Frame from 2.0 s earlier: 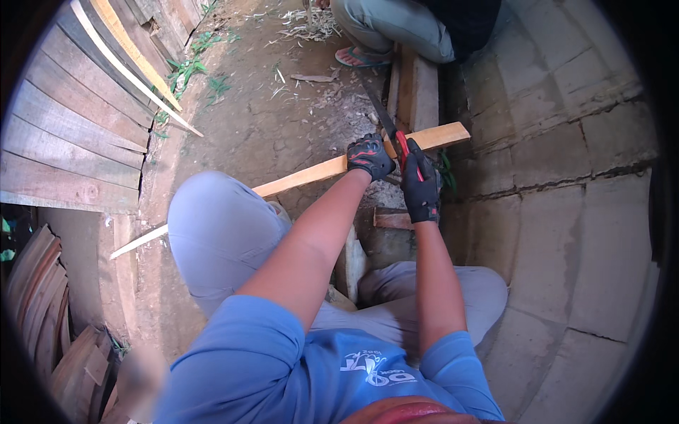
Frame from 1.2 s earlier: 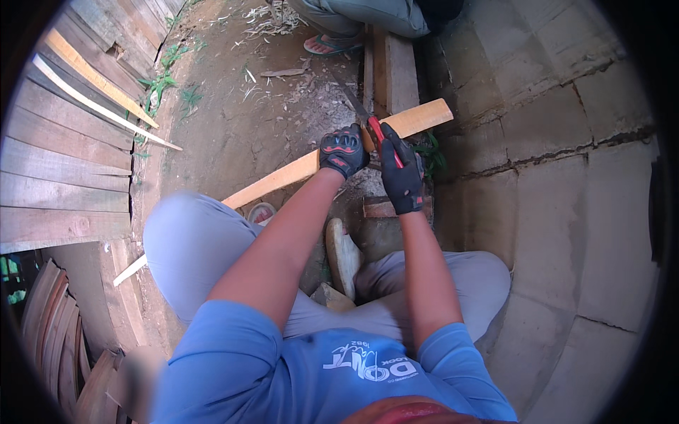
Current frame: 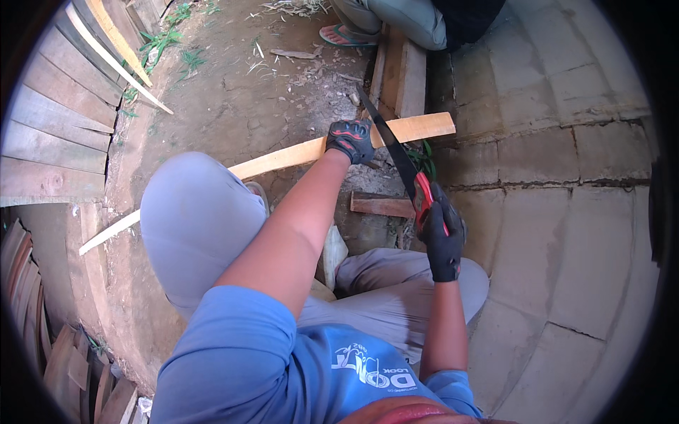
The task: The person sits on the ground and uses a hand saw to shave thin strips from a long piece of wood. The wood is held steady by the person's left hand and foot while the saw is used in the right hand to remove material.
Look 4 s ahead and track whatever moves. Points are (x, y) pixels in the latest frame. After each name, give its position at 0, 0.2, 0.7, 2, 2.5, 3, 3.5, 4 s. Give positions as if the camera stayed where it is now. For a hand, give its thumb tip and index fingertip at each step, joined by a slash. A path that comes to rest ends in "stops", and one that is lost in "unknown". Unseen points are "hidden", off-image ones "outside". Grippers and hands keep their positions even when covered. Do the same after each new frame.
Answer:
hand saw with red handle: (407, 170) (425, 207) (407, 173) (385, 120) (387, 115) (391, 128) (388, 129) (390, 122)
long tapered wood strip with one bark side: (282, 159) (282, 157) (281, 159) (277, 160) (270, 156) (266, 160) (259, 162) (253, 163)
right hand: (437, 205)/(437, 187) (454, 255)/(455, 234) (433, 210)/(432, 191) (401, 132)/(400, 124) (396, 121)/(390, 118) (406, 148)/(401, 138) (401, 153)/(399, 141) (399, 148)/(399, 132)

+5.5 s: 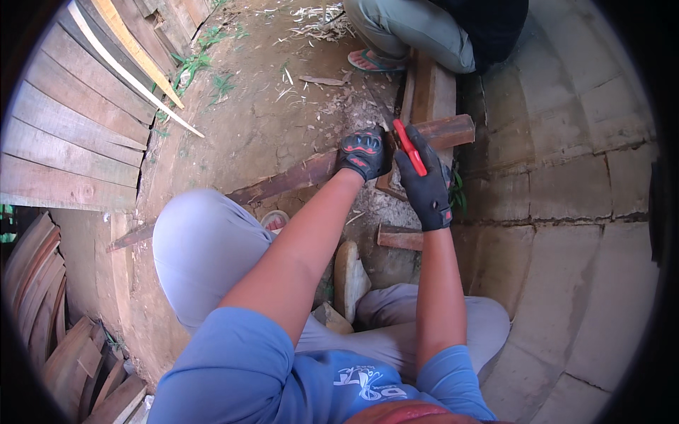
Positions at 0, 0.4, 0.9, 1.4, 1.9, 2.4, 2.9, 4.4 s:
hand saw with red handle: (394, 123) (392, 121) (390, 126) (396, 131) (403, 147) (438, 223) (438, 183) (404, 153)
long tapered wood strip with one bark side: (292, 179) (294, 178) (295, 181) (295, 183) (295, 177) (303, 175) (300, 172) (305, 183)
right hand: (396, 156)/(409, 131) (391, 127)/(397, 119) (400, 125)/(399, 121) (409, 151)/(412, 136) (421, 182)/(424, 161) (462, 277)/(466, 256) (461, 220)/(465, 197) (427, 178)/(429, 163)

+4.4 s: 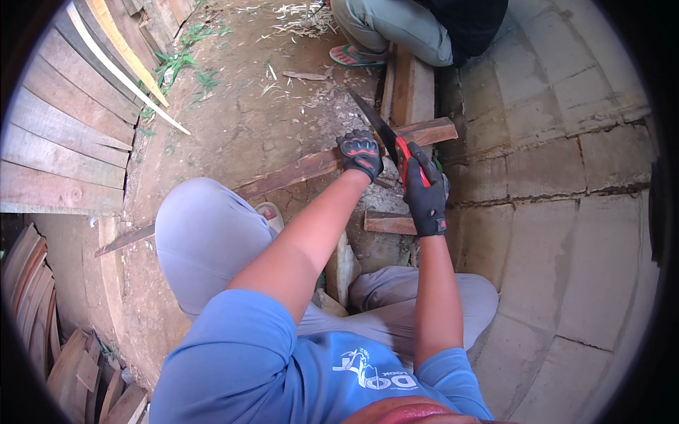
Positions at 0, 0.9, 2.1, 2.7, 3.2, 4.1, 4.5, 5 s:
hand saw with red handle: (392, 140) (434, 209) (367, 108) (395, 145) (426, 201) (421, 142) (409, 132) (407, 122)
long tapered wood strip with one bark side: (295, 173) (296, 173) (293, 174) (294, 172) (299, 174) (289, 151) stops
left hand: (376, 156)/(366, 143) (372, 149)/(368, 142) (377, 152)/(375, 145) (374, 152)/(369, 144) (378, 157)/(375, 150) (376, 135)/(370, 123) (374, 131)/(374, 125) (373, 131)/(373, 124)
right hand: (413, 162)/(414, 149) (463, 242)/(463, 223) (380, 115)/(381, 108) (417, 171)/(414, 155) (452, 243)/(454, 221) (458, 159)/(453, 147) (435, 140)/(433, 129) (436, 109)/(430, 111)

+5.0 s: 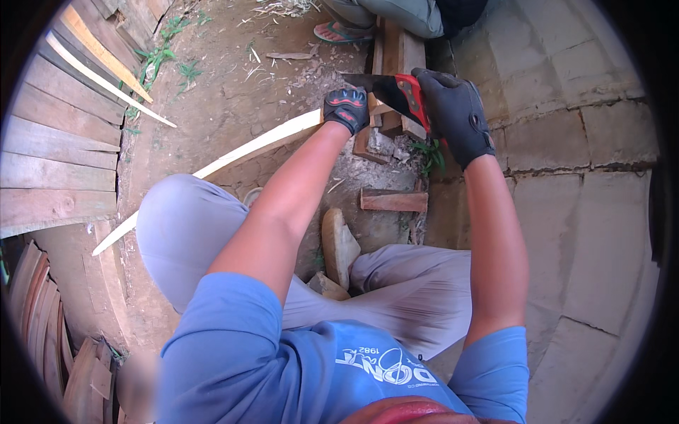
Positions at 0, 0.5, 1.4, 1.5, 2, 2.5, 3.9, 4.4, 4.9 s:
hand saw with red handle: (395, 93) (394, 90) (404, 126) (398, 123) (389, 106) (379, 107) (370, 99) (377, 105) (378, 102)
long tapered wood strip with one bark side: (274, 138) (281, 144) (275, 165) (273, 165) (278, 160) (277, 162) (285, 163) stops
left hand: (360, 105)/(360, 98) (365, 110)/(362, 103) (363, 141)/(350, 124) (363, 141)/(350, 125) (365, 140)/(354, 125) (364, 139)/(354, 126) (363, 136)/(358, 126) stops
right hand: (425, 78)/(419, 81) (428, 98)/(418, 74) (427, 117)/(420, 116) (419, 111)/(416, 108) (407, 105)/(402, 94) (395, 96)/(398, 98) (389, 110)/(388, 100) (396, 132)/(395, 118) (398, 126)/(396, 112)

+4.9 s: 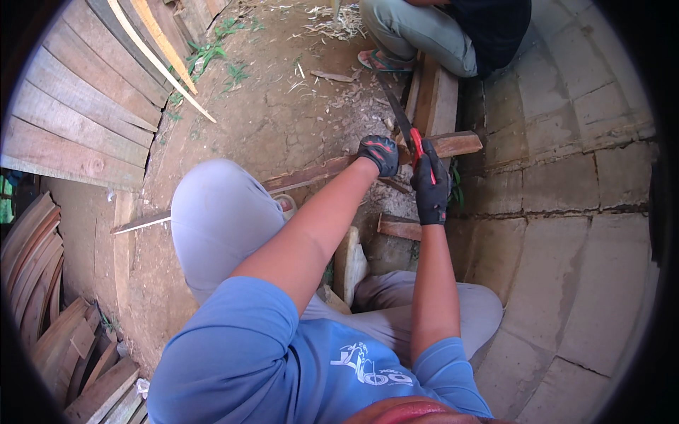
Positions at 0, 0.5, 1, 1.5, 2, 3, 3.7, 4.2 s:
hand saw with red handle: (408, 131) (408, 129) (417, 148) (446, 198) (442, 190) (432, 177) (438, 180) (442, 173)
long tapered wood strip with one bark side: (312, 174) (312, 174) (318, 174) (320, 173) (318, 182) (318, 192) (318, 189) (319, 185)
left hand: (389, 161)/(386, 152) (392, 159)/(389, 152) (395, 159)/(393, 149) (409, 173)/(394, 148) (401, 174)/(393, 158) (407, 175)/(404, 162) stops
right hand: (424, 157)/(424, 144) (423, 149)/(423, 139) (439, 163)/(438, 153) (473, 233)/(472, 217) (454, 228)/(465, 202) (448, 225)/(464, 199) (451, 223)/(459, 192) (450, 205)/(455, 184)

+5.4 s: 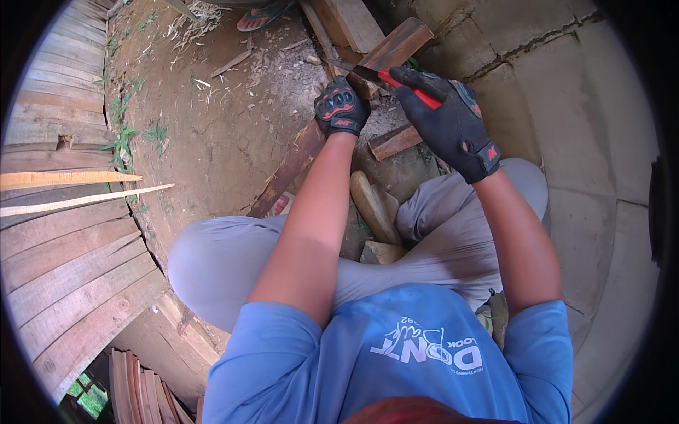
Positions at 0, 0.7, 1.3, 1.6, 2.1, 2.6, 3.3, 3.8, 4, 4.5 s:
hand saw with red handle: (380, 76) (366, 71) (336, 62) (335, 60) (340, 60) (347, 60) (429, 101) (434, 114) (427, 92) (420, 82)
long tapered wood strip with one bark side: (291, 166) (289, 166) (291, 171) (292, 169) (289, 171) (295, 164) (292, 168) (289, 169) (288, 171) (279, 175)
right hand: (405, 93)/(399, 76) (390, 78)/(386, 65) (349, 60)/(352, 49) (357, 67)/(354, 55) (370, 76)/(361, 61) (383, 82)/(379, 68) (485, 130)/(481, 106) (482, 173)/(478, 132) (459, 133)/(453, 95) (442, 101)/(436, 75)

